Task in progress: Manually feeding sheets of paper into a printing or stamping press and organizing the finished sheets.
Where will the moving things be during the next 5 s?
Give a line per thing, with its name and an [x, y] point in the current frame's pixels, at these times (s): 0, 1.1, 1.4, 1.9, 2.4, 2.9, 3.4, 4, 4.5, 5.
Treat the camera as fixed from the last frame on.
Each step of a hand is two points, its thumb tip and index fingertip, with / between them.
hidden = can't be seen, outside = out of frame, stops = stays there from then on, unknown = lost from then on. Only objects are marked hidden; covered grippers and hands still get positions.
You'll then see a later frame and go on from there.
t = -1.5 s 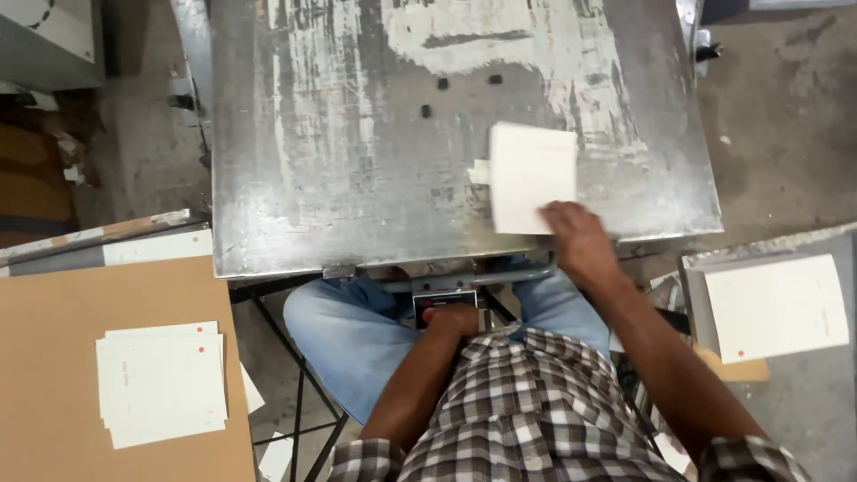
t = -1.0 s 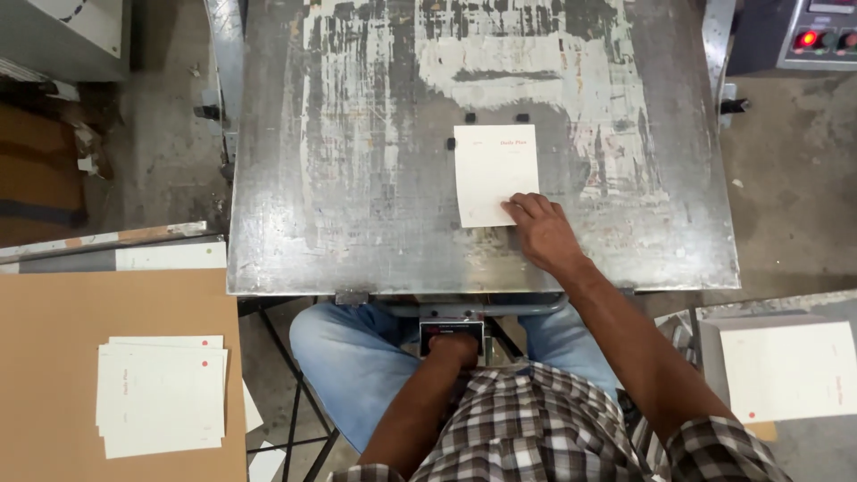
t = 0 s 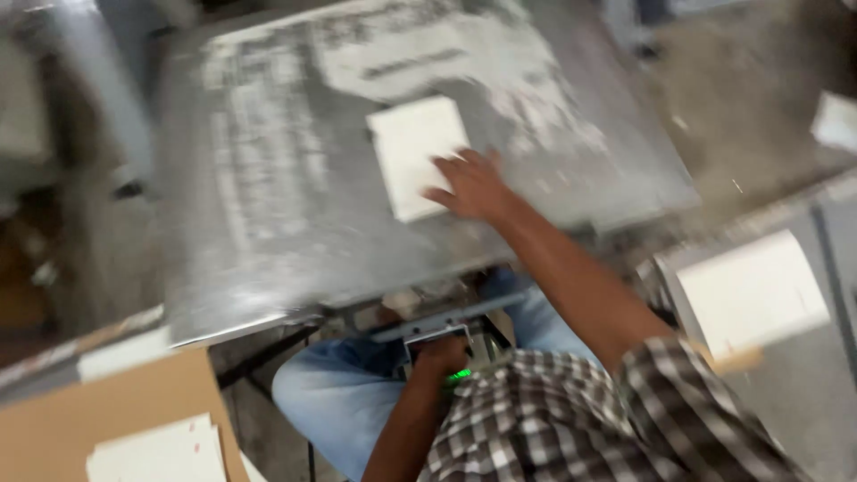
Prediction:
white printed paper sheet: [420, 157] hidden hidden [441, 66] [431, 182] [260, 244] outside outside hidden hidden
white printed paper sheet: [753, 295] [781, 299] [782, 300] [781, 293] [788, 241] [475, 201] [437, 180] [441, 189] [434, 171] hidden
left hand: [464, 366]/[468, 359] [468, 343]/[467, 326] [455, 335]/[458, 315] [462, 236]/[465, 223] [438, 237]/[450, 213] [244, 319]/[252, 274] outside/[205, 470] [275, 462]/[256, 446] [278, 412]/[265, 396] [416, 319]/[422, 296]
right hand: [425, 193]/[435, 158] [716, 331]/[734, 309] [720, 332]/[733, 307] [730, 328]/[730, 307] [782, 285]/[773, 274] [511, 245]/[488, 221] [475, 222]/[457, 205] [450, 229]/[454, 196] [421, 194]/[434, 166] [580, 249]/[587, 223]

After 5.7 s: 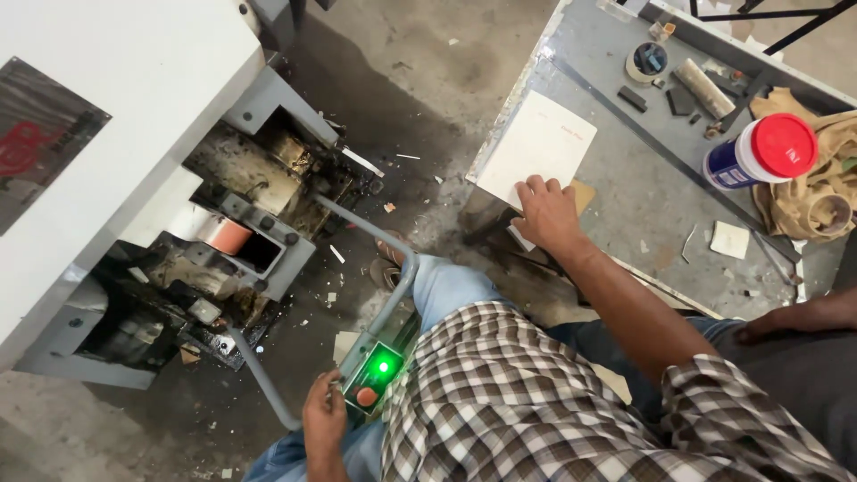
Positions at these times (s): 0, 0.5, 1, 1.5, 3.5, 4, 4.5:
left hand: [337, 389]/[335, 372] [335, 385]/[336, 368] [353, 377]/[351, 364] [343, 365]/[339, 352] [333, 458]/[312, 453] [324, 474]/[303, 469] outside
right hand: [517, 223]/[520, 188] [557, 164]/[560, 145] [514, 165]/[509, 144] [446, 206]/[435, 167] unknown

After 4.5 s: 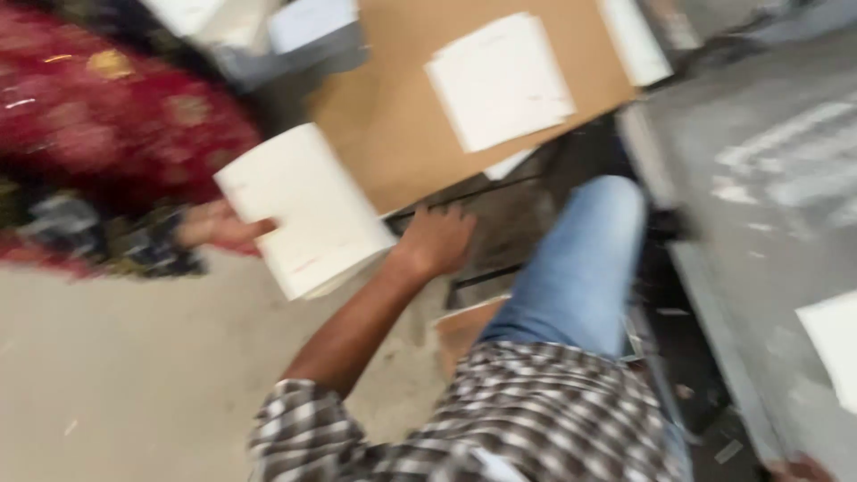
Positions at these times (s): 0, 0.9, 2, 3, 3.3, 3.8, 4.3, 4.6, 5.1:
stack of white printed sheets: [303, 210] [303, 210] [303, 210] [303, 210] [303, 210] [303, 210] [303, 210] outside outside
left hand: [461, 244]/[465, 221] [619, 382]/[636, 381] [620, 363]/[626, 365] [600, 328]/[611, 329] [600, 328]/[610, 328] stops

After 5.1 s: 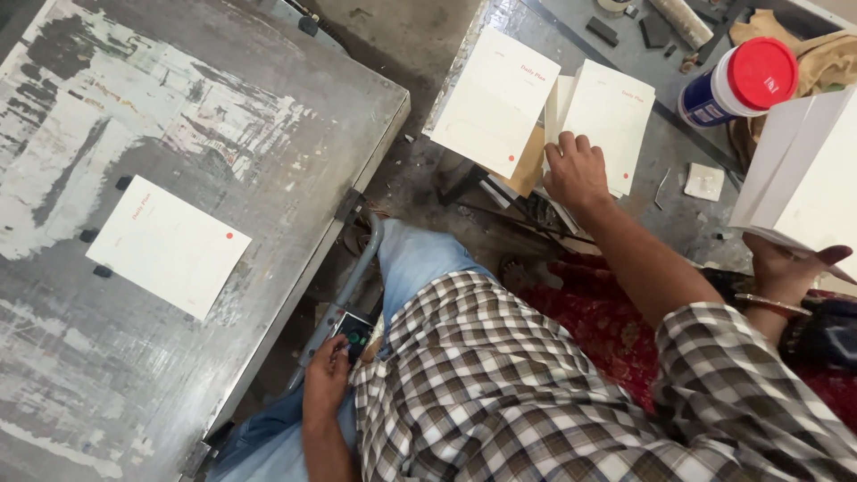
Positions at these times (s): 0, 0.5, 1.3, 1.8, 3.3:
stack of white printed sheets: [603, 127] [604, 131] [601, 128] [613, 145] [575, 161]
left hand: [344, 350]/[343, 337] [345, 350]/[344, 336] [357, 361]/[355, 348] [358, 365]/[357, 354] [344, 344]/[342, 330]
right hand: [555, 174]/[555, 149] [551, 176]/[558, 148] [553, 106]/[568, 86] [565, 118]/[596, 97] [543, 108]/[547, 95]

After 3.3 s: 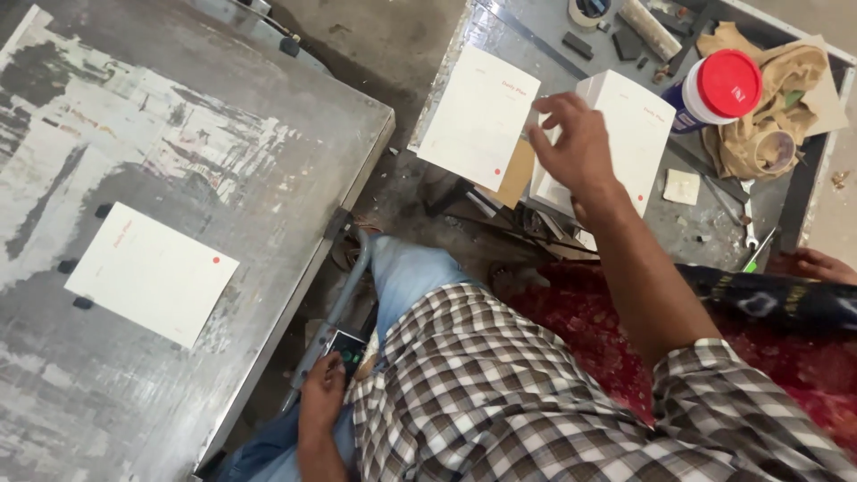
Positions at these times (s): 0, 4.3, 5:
right hand: [529, 130]/[533, 117] [247, 290]/[228, 290] [307, 298]/[291, 293]

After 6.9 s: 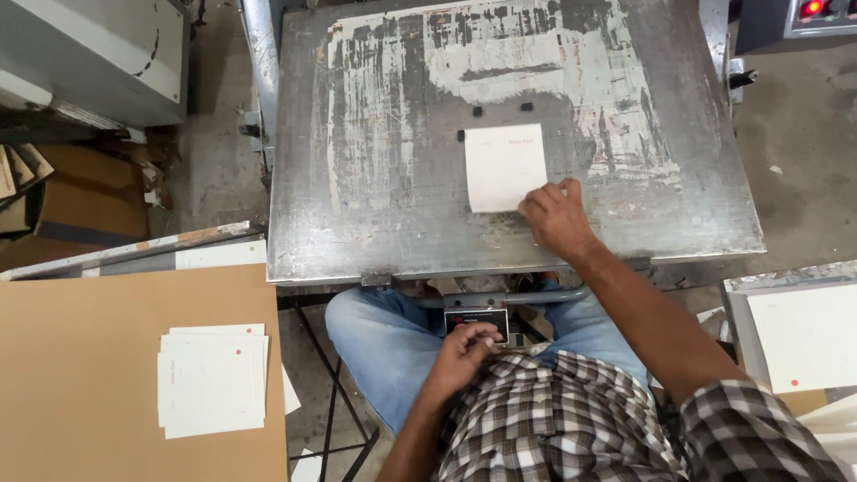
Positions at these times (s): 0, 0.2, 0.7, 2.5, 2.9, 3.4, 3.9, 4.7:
white printed paper sheet: [506, 167] [500, 199] [478, 237] hidden hidden hidden hidden [230, 364]
white printed paper sheet: [806, 337] [806, 337] [806, 337] [806, 337] [848, 327] [843, 330] [845, 331] outside
left hand: [491, 341]/[496, 330] [475, 315]/[481, 304] [461, 293]/[469, 285] [360, 356]/[360, 342] [534, 327]/[536, 311] [517, 335]/[518, 320] stops
right hand: [531, 210]/[525, 206] [523, 250]/[519, 241] [509, 297]/[505, 290] [772, 326]/[776, 326] [772, 356]/[829, 335] [807, 357]/[834, 339] [807, 360]/[830, 337] [813, 355]/[821, 331]

